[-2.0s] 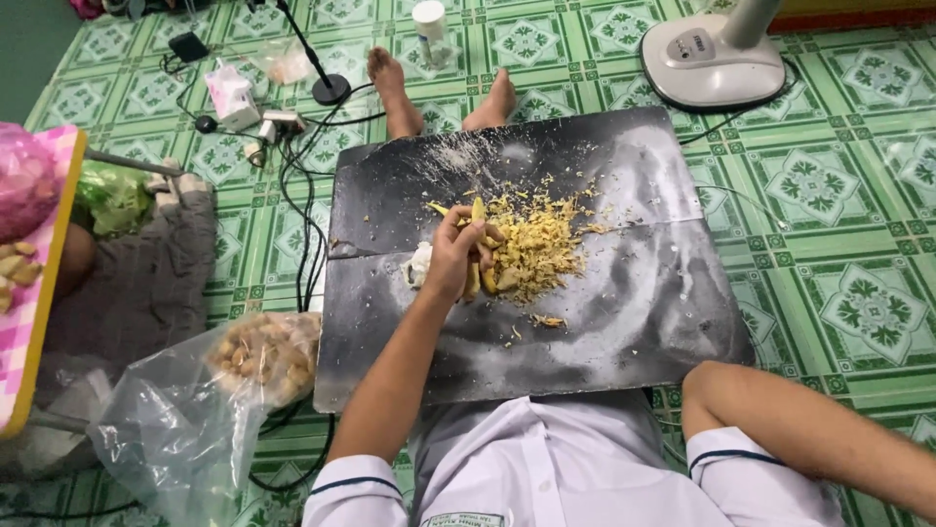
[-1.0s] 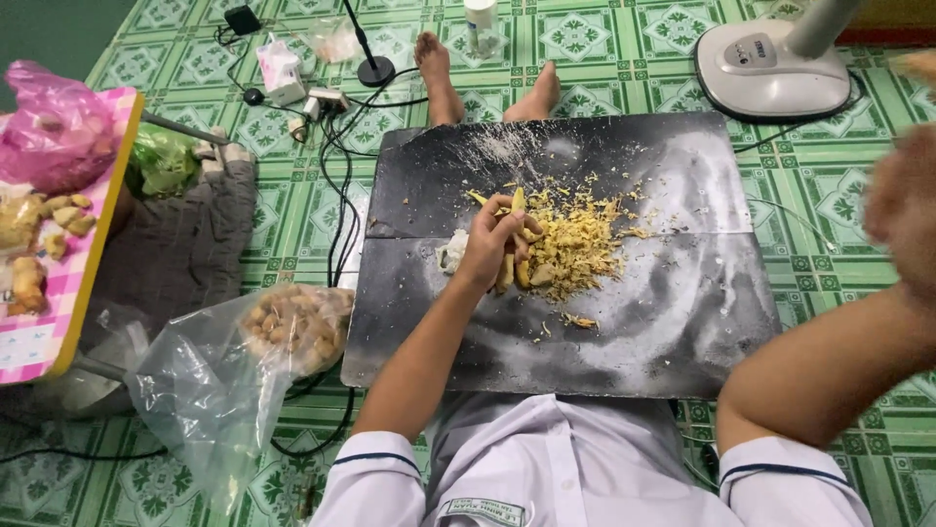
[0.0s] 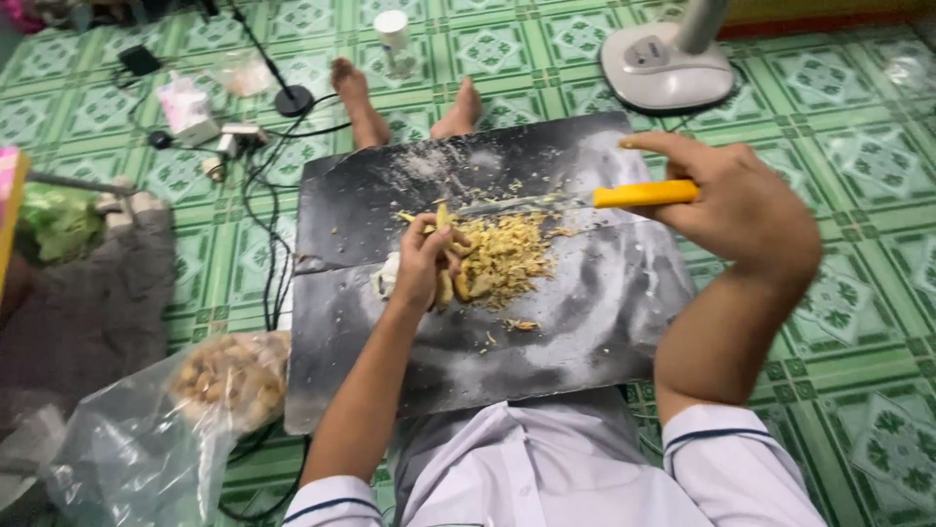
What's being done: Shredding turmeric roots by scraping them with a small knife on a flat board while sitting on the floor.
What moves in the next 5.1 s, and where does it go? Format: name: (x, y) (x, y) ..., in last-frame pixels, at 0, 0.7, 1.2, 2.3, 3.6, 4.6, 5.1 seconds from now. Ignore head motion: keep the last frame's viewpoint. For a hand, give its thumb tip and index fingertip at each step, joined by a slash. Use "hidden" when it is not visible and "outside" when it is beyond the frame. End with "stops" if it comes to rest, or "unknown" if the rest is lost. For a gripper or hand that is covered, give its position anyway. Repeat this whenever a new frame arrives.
small knife with yellow handle: (592, 199) (597, 197) (591, 201) (463, 220) stops
left hand: (444, 232)/(445, 227) (449, 229)/(450, 223) (438, 228)/(453, 223) (454, 242)/(454, 209) (448, 219)/(450, 230) (447, 228)/(456, 236) (453, 221)/(452, 229)
right hand: (663, 213)/(626, 139) (637, 208)/(628, 138) (629, 211)/(629, 145) (493, 236)/(490, 205) (495, 244)/(486, 223) (498, 247)/(493, 223) (498, 248)/(493, 227)

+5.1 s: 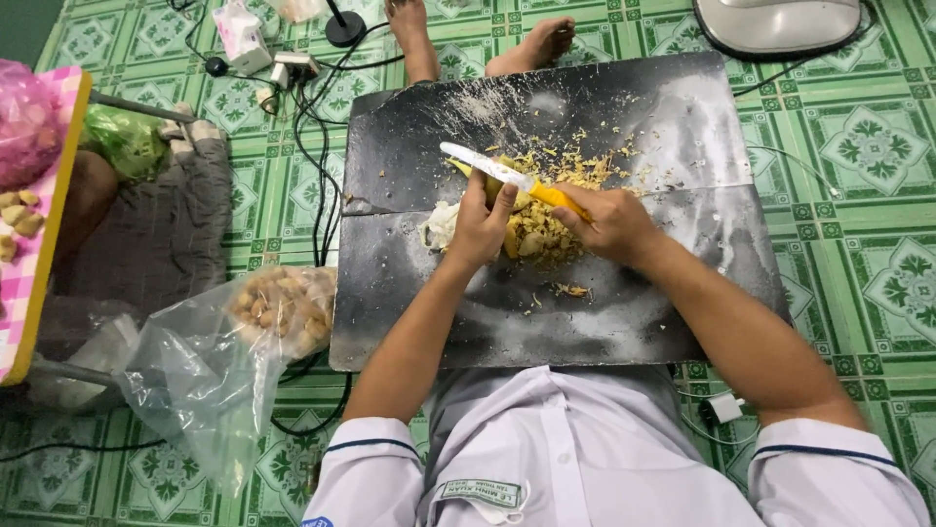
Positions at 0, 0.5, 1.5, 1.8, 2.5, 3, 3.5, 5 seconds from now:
small knife with yellow handle: (521, 181) (523, 182) (526, 186) (540, 190) (547, 202) stops
peeled turmeric root: (494, 181) (491, 185) (486, 184) (510, 197) (527, 183) (527, 187) (530, 186) (523, 193)
left hand: (512, 179)/(510, 186) (515, 183)/(506, 194) (493, 175)/(502, 166) (502, 184)/(512, 180) (527, 202)/(528, 182) (522, 199)/(536, 180) (526, 200)/(537, 186) (531, 205)/(526, 193)
right hand: (558, 211)/(554, 187) (555, 210)/(550, 186) (551, 214)/(551, 184) (551, 205)/(547, 160) (547, 216)/(555, 151) (561, 203)/(546, 162) (553, 208)/(544, 160) (557, 203)/(538, 165)

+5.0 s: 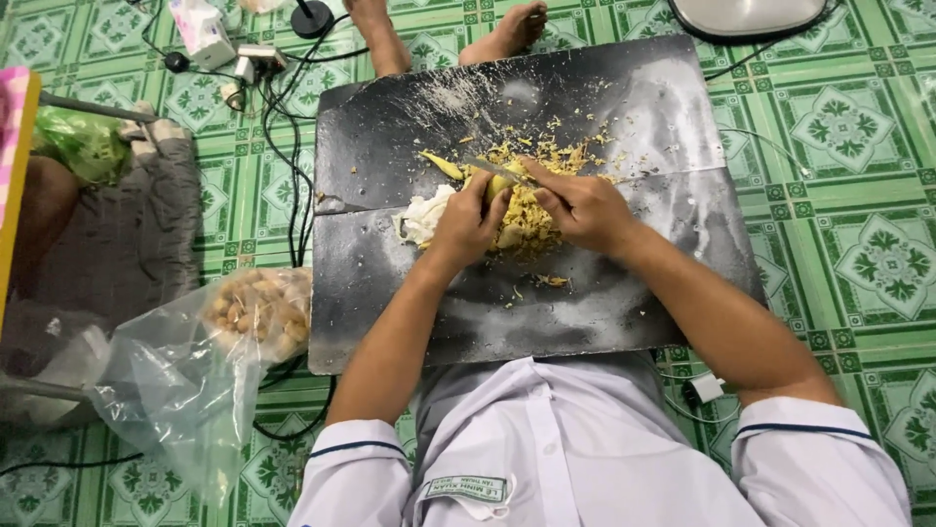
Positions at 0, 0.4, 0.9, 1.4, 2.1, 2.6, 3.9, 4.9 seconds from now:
small knife with yellow handle: (526, 183) (523, 181) (525, 186) (522, 185) (531, 179) (527, 178) (528, 185) (557, 228)
peeled turmeric root: (502, 181) (498, 184) (502, 176) (502, 176) (501, 179) (498, 181) (505, 174) (493, 162)
left hand: (510, 194)/(505, 182) (509, 194)/(504, 184) (506, 194)/(500, 170) (503, 195)/(497, 174) (511, 192)/(501, 180) (513, 191)/(501, 174) (512, 190)/(505, 166) (499, 177)/(492, 155)
right hand: (536, 191)/(515, 153) (536, 190)/(517, 155) (535, 198)/(520, 155) (534, 195)/(519, 154) (539, 187)/(522, 152) (537, 184)/(520, 155) (533, 193)/(522, 156) (548, 218)/(539, 198)

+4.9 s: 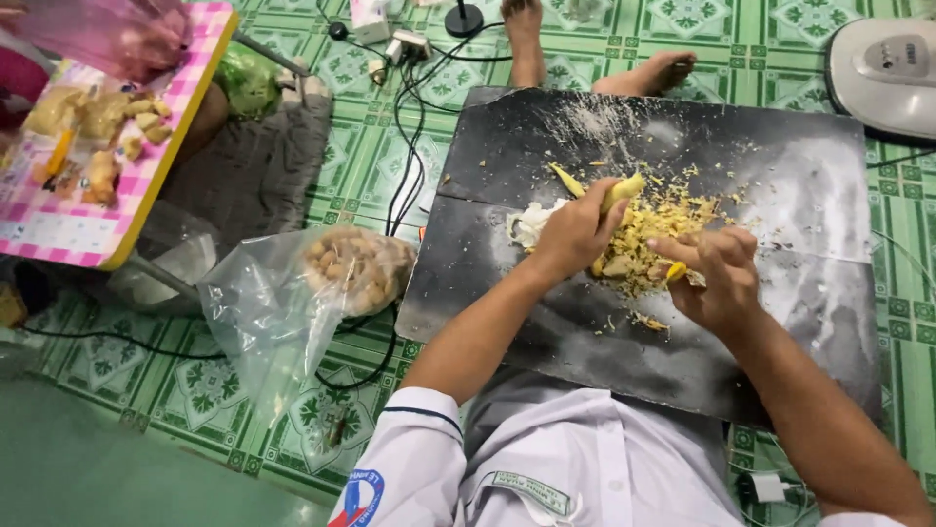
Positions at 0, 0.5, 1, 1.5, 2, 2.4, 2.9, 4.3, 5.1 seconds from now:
small knife with yellow handle: (676, 274) (670, 291) (669, 288) (669, 291) (676, 283) (687, 214) (654, 219) (649, 214) (658, 224)
peeled turmeric root: (620, 192) (626, 193) (627, 194) (627, 192) (628, 193) (618, 187) (632, 199) (632, 209) (641, 206)
left hand: (623, 208)/(619, 185) (624, 207)/(618, 186) (628, 210)/(624, 188) (627, 206)/(623, 187) (628, 213)/(623, 188) (617, 197)/(624, 184) (639, 217)/(639, 193) (630, 219)/(625, 235) (623, 210)/(645, 190)
right hand: (668, 260)/(666, 239) (655, 270)/(650, 257) (649, 281)/(646, 253) (642, 283)/(641, 254) (650, 278)/(697, 240) (685, 234)/(714, 174) (659, 235)/(680, 175) (654, 230)/(656, 193) (656, 230)/(667, 183)

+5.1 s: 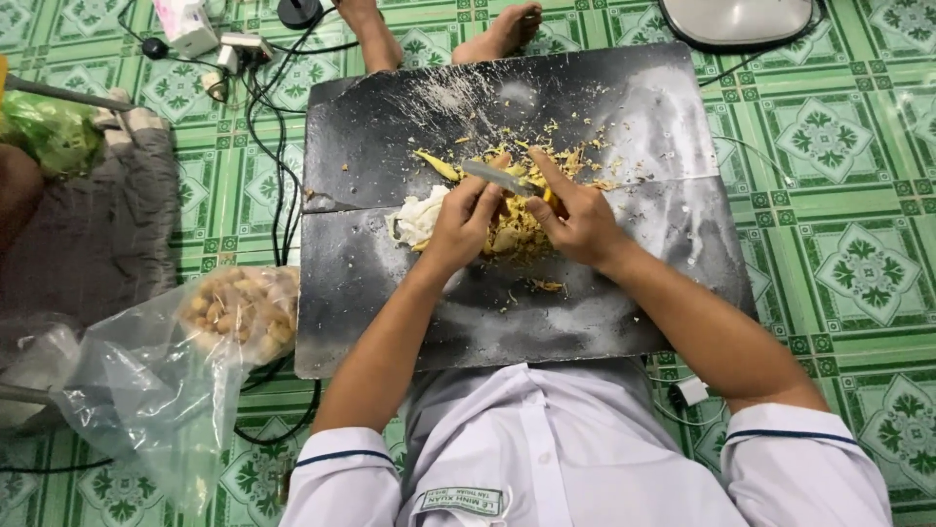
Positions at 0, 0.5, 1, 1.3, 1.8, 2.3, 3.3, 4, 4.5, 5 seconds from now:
small knife with yellow handle: (528, 190) (524, 176) (530, 157) (536, 177) (516, 197) (525, 180) (522, 196) (520, 185) (525, 179) (512, 165)
peeled turmeric root: (509, 177) (509, 189) (511, 176) (486, 172) (509, 179) (505, 190) (502, 188) (499, 192) (489, 184) (475, 173)
left hand: (493, 185)/(508, 160) (517, 200)/(518, 181) (518, 198)/(509, 161) (507, 189)/(490, 151) (514, 205)/(508, 165) (517, 202)/(512, 178) (513, 203)/(510, 167) (503, 208)/(503, 176) (506, 196)/(495, 173) (497, 190)/(473, 161)
right hand: (527, 197)/(526, 149) (532, 186)/(521, 156) (544, 179)/(534, 145) (539, 187)/(534, 141) (522, 210)/(516, 159) (535, 190)/(519, 158) (528, 202)/(513, 162) (530, 193)/(513, 165) (532, 191)/(521, 152) (534, 188)/(518, 155)

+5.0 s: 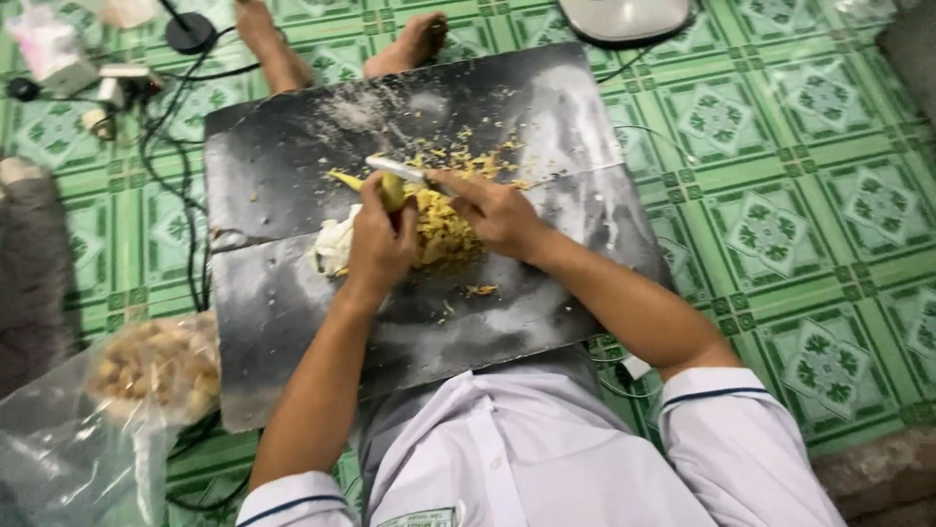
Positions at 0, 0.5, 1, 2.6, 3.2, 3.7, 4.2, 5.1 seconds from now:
small knife with yellow handle: (427, 179) (434, 183) (433, 179) (443, 187) (436, 171) (448, 181) (439, 190) (429, 198)
peeled turmeric root: (392, 190) (395, 194) (397, 192) (408, 203) (383, 191) hidden hidden (400, 197)
left hand: (417, 205)/(388, 178) (419, 205)/(392, 176) (421, 207)/(390, 174) (433, 220)/(404, 186) (398, 205)/(383, 176) unknown
right hand: (453, 200)/(431, 169) (456, 199)/(434, 165) (456, 198)/(432, 167) (460, 204)/(438, 169) (451, 198)/(443, 160) (451, 202)/(453, 162) (448, 206)/(439, 157) (434, 216)/(429, 156)

